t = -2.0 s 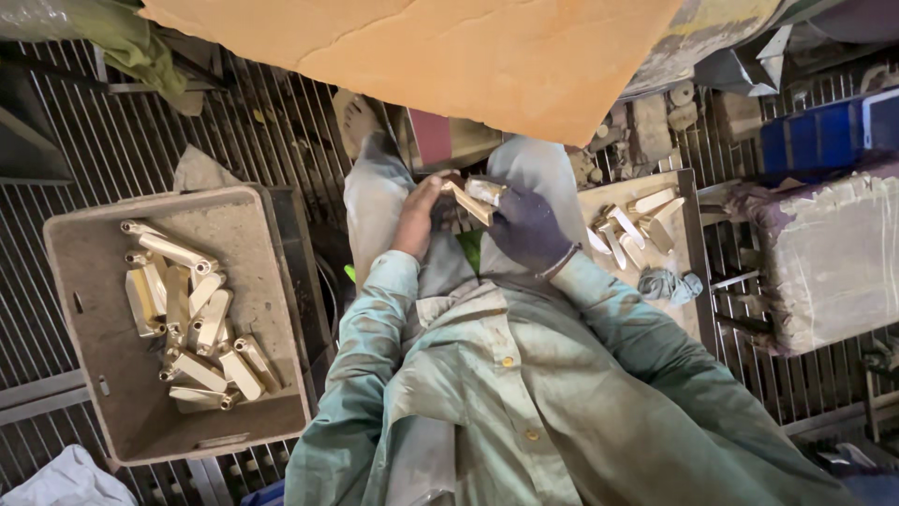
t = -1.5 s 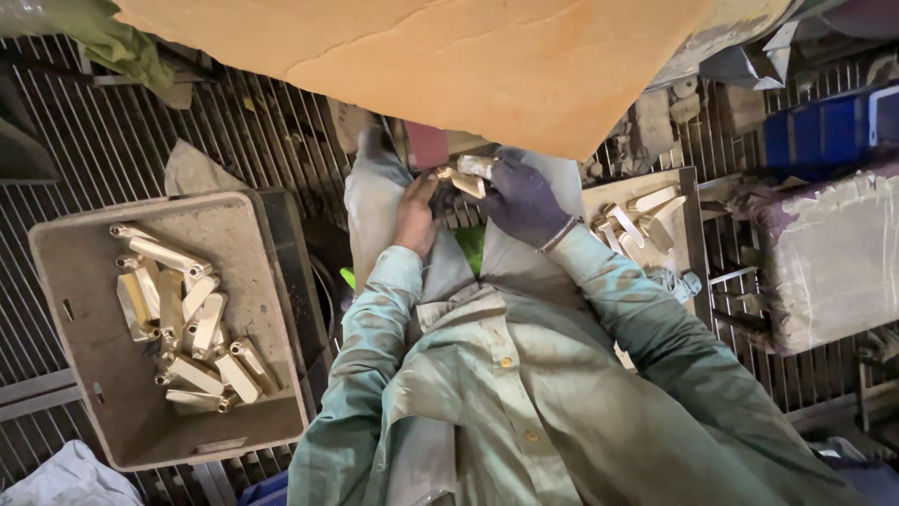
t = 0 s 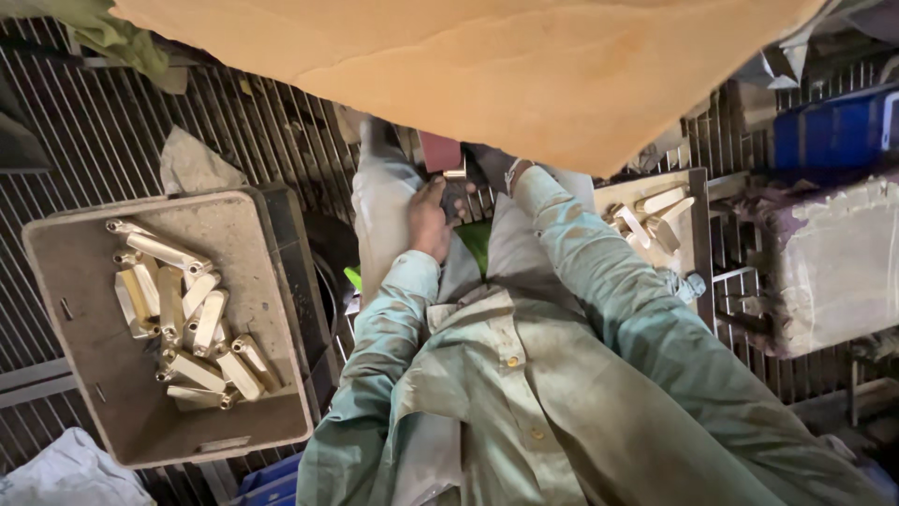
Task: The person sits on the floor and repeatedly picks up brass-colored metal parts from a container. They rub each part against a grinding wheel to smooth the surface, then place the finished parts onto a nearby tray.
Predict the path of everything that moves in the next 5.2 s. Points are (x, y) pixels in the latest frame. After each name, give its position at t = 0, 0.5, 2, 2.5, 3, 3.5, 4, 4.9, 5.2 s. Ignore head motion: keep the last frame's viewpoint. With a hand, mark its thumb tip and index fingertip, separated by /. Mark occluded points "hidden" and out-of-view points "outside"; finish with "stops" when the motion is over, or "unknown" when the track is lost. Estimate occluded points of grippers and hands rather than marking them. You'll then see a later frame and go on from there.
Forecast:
brass lever handle: (455, 169) (484, 207) (639, 234) hidden hidden hidden hidden hidden hidden
small dark cloth pad: (454, 200) (430, 211) (388, 276) (429, 256) (483, 268) (499, 248) (481, 251) (444, 232) (442, 245)
left hand: (439, 179)/(454, 179) (416, 198)/(435, 189) (398, 266)/(392, 245) (423, 249)/(424, 227) (467, 247)/(475, 216) (491, 254)/(483, 239) (474, 236)/(474, 228) (427, 205)/(439, 199) (432, 226)/(431, 208)
right hand: (466, 142)/(459, 127) (498, 221)/(497, 194) (662, 245)/(659, 238) (665, 244)/(666, 240) (494, 267)/(487, 269) (518, 239)/(511, 235) (496, 258)/(483, 240) (456, 241)/(456, 218) (452, 255)/(441, 238)

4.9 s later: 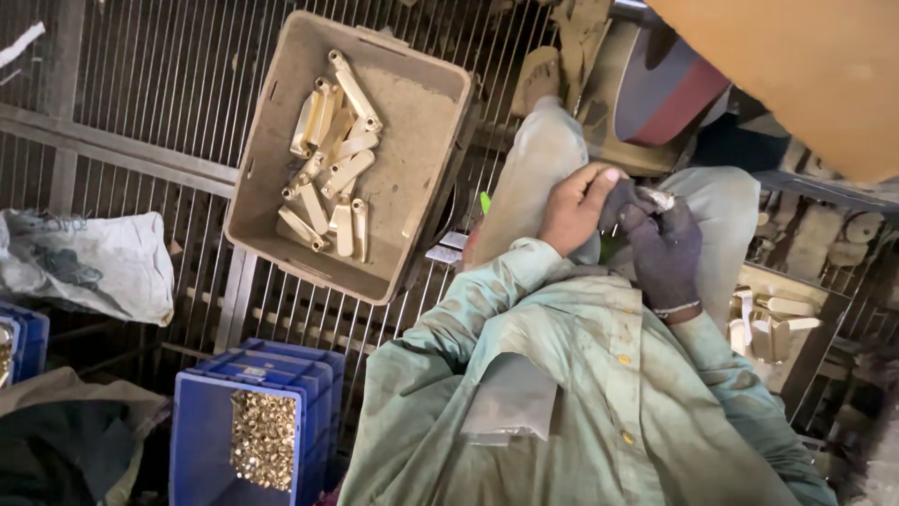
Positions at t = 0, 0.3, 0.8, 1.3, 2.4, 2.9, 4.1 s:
brass lever handle: (348, 173) (348, 173) (348, 173) (348, 173) (377, 161) (611, 248) (615, 243)
small dark cloth pad: (615, 202) (615, 208) (613, 202) (505, 176) (352, 193) (560, 234) (558, 216)
left hand: (614, 173)/(622, 176) (617, 187)/(624, 173) (635, 223)/(644, 178) (533, 175)/(523, 158) (375, 183)/(353, 171) (585, 246)/(589, 220) (582, 236)/(588, 204)
right hand: (630, 211)/(640, 193) (622, 219)/(618, 201) (607, 224)/(602, 194) (616, 225)/(618, 207) (619, 229)/(622, 213) (613, 268)/(631, 231) (614, 261)/(637, 231)

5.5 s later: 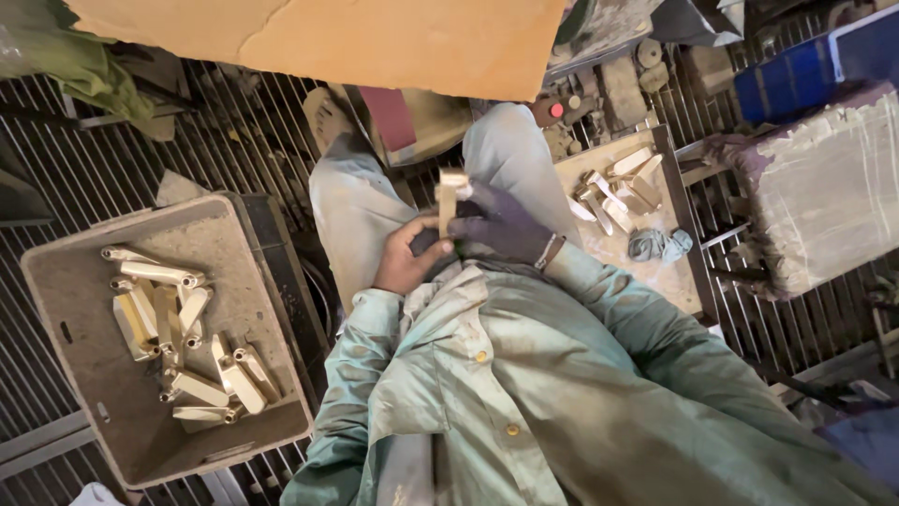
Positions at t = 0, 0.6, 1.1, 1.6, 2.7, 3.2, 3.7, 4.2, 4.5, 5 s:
brass lever handle: (448, 208) (456, 204) (432, 215) (436, 222) (421, 232) (424, 230) (436, 234) (437, 233) (438, 226) (430, 220)
small dark cloth pad: (426, 242) (423, 242) (380, 229) (389, 213) (386, 211) (370, 217) (336, 241) (355, 239) (358, 231) (364, 217)
left hand: (451, 245)/(448, 226) (449, 244)/(446, 227) (382, 210)/(394, 202) (389, 186)/(404, 183) (372, 189)/(388, 184) (353, 196)/(359, 185) (349, 232)/(337, 218) (370, 247)/(352, 220) (370, 243)/(352, 206) (371, 210)/(359, 194)
right hand: (454, 228)/(446, 203) (460, 224)/(445, 200) (473, 217)/(457, 203) (462, 235)/(437, 230) (460, 243)/(427, 230) (465, 246)/(429, 226) (462, 245)/(427, 229) (463, 245)/(434, 228) (470, 233)/(443, 232) (450, 241)/(445, 251)

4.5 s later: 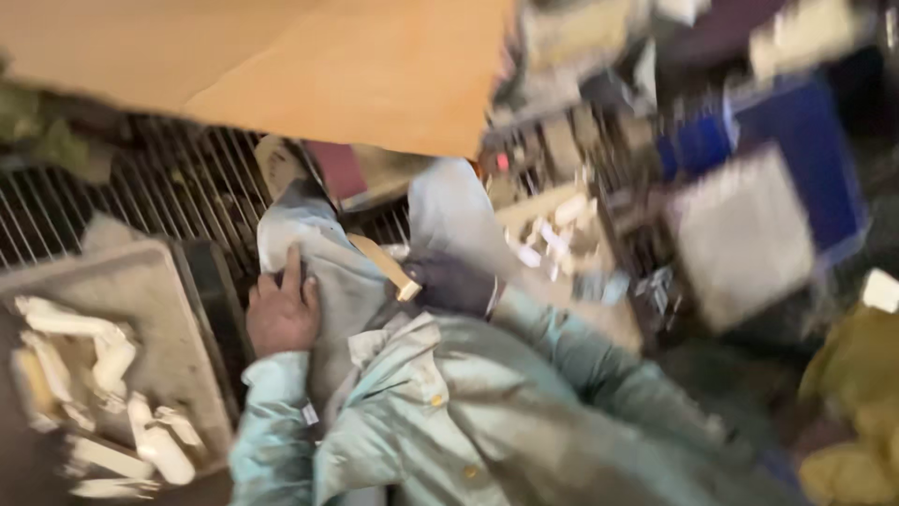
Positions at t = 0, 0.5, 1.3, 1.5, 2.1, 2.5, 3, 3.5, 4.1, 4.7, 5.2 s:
brass lever handle: (384, 264) (375, 259) (374, 231) (376, 230) (372, 231) (376, 232) (375, 230) (375, 229) (373, 244) (373, 266) (372, 260)
small dark cloth pad: (303, 272) (309, 257) hidden hidden hidden hidden hidden hidden (357, 247) (334, 242) (332, 236)
left hand: (316, 284)/(298, 247) (316, 250)/(304, 235) (352, 216)/(366, 206) (356, 218)/(371, 212) (354, 219)/(369, 218) (351, 220)/(365, 213) (353, 204)/(370, 204) (361, 191)/(368, 193) (345, 223)/(357, 212) (332, 239)/(346, 216) (333, 230)/(345, 215)
right hand: (415, 271)/(389, 271) (396, 279)/(391, 289) (390, 232)/(366, 233) (391, 230)/(369, 231) (390, 232)/(372, 227) (363, 252)/(361, 243) (364, 244)/(380, 248) (359, 245)/(369, 237) (381, 278)/(364, 261) (391, 267)/(365, 255) (393, 274)/(367, 249)

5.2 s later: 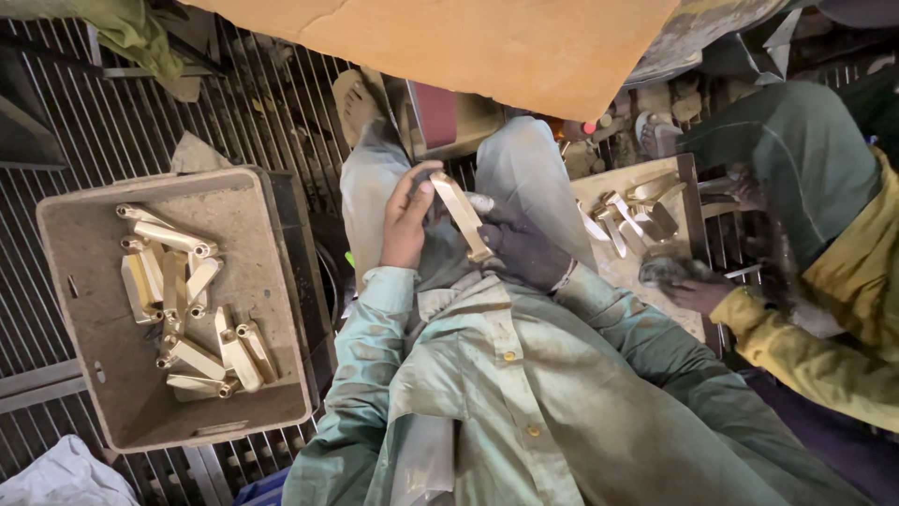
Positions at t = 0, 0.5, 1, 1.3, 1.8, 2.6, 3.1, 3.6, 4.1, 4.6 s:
brass lever handle: (459, 216) (454, 213) (463, 204) (463, 195) (459, 181) (459, 186) (455, 182) (450, 176) (410, 221) (407, 215)
small dark cloth pad: (424, 188) (426, 212) (441, 209) (445, 202) hidden hidden hidden hidden (388, 222) (383, 220)
left hand: (427, 183)/(438, 169) (427, 185)/(438, 181) (438, 175)/(454, 168) (440, 170)/(454, 166) (435, 168)/(453, 169) (448, 161)/(452, 156) (448, 149)/(444, 143) (432, 153)/(448, 158) (371, 191)/(393, 182) (364, 189)/(388, 183)
right hand: (479, 233)/(455, 205) (473, 240)/(469, 200) (494, 207)/(456, 216) (499, 202)/(461, 198) (486, 183)/(460, 182) (470, 174)/(456, 171) (453, 180)/(446, 179) (457, 201)/(443, 201) (446, 221)/(428, 225) (448, 213)/(426, 230)

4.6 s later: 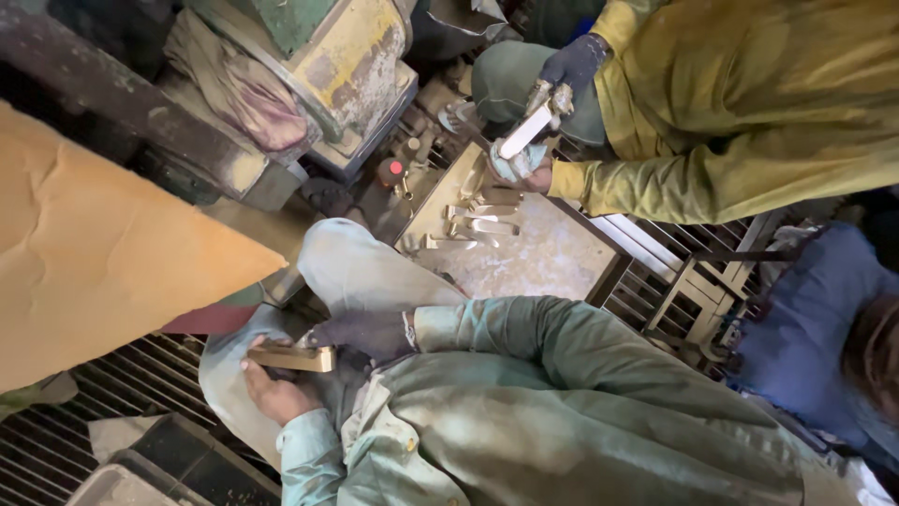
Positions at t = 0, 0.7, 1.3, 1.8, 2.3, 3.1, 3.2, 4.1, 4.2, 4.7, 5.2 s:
brass lever handle: (289, 357) (293, 368) (304, 358) (322, 318) (321, 320) (346, 332) (343, 336) (323, 299) (321, 303) (328, 309) (317, 296)
small dark cloth pad: (281, 371) hidden hidden (303, 334) (302, 337) hidden hidden (272, 389) (268, 383) hidden hidden
left hand: (242, 363)/(261, 339) (244, 376)/(262, 351) (261, 367)/(266, 343) (271, 325)/(277, 305) (268, 326)/(277, 304) (318, 316)/(337, 315) (325, 321)/(344, 314) (285, 388)/(255, 371) (284, 384)/(256, 370) (309, 308)/(311, 286) (300, 293)/(305, 280)
right hand: (311, 336)/(309, 361) (316, 350)/(311, 368) (328, 331)/(329, 354) (338, 299)/(328, 322) (335, 298)/(331, 325) (352, 347)/(311, 331) (353, 343)/(322, 329) (347, 334)/(340, 319) (346, 336)/(344, 321) (360, 344)/(331, 323) (335, 329)/(324, 318)

